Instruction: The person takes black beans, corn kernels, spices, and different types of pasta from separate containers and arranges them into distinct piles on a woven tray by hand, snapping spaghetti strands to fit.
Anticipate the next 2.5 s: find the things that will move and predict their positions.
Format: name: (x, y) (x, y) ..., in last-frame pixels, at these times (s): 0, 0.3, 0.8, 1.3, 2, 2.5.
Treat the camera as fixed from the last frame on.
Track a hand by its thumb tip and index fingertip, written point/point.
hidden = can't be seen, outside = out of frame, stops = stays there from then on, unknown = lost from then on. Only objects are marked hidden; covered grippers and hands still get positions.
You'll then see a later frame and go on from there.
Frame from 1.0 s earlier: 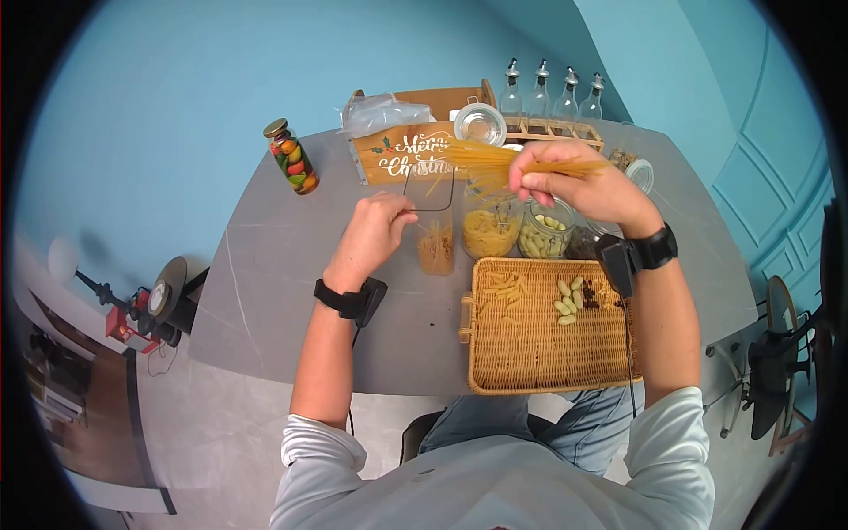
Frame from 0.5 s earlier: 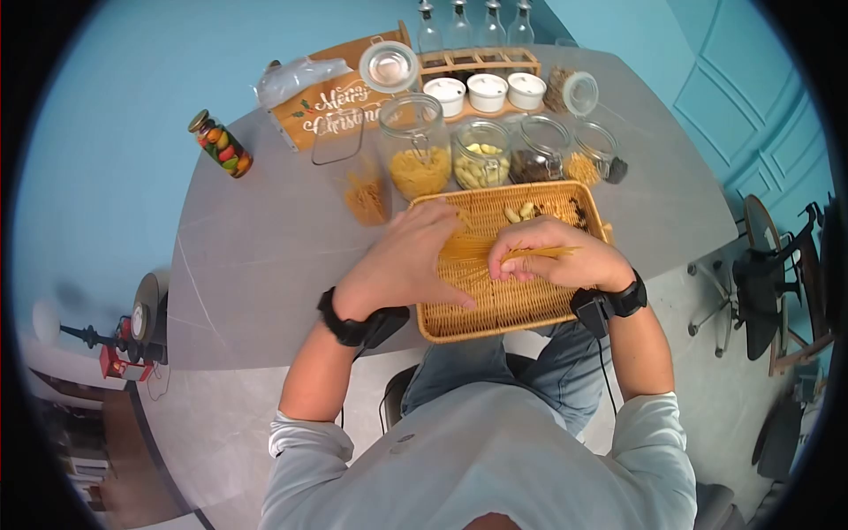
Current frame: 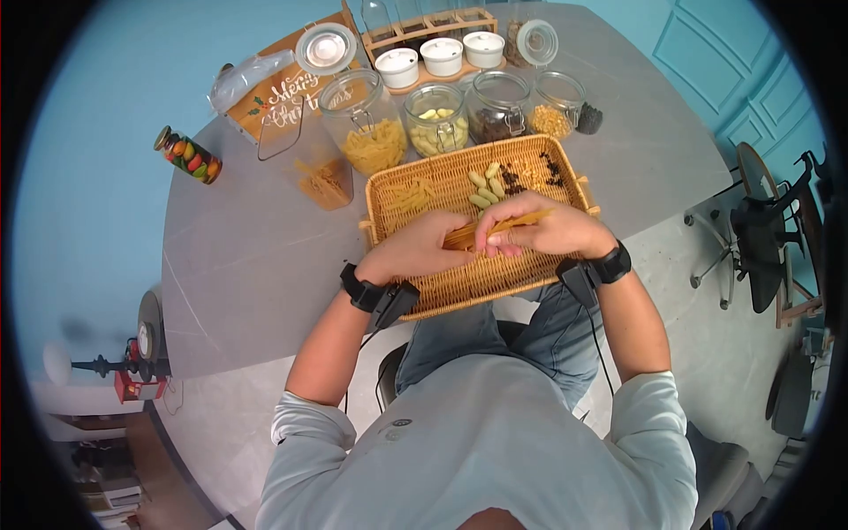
bundle of dry spaghetti: (477, 232) (463, 236) (452, 233) (444, 237) (416, 229) (337, 229)
left hand: (473, 260)/(471, 241) (472, 272)/(474, 262) (468, 264)/(476, 248) (463, 268)/(472, 247) (445, 220)/(428, 252) (354, 195)/(350, 249)
right hand: (491, 242)/(483, 249) (472, 244)/(464, 249) (452, 252)/(452, 256) (447, 258)/(434, 257) (468, 241)/(443, 212) (453, 273)/(450, 263)

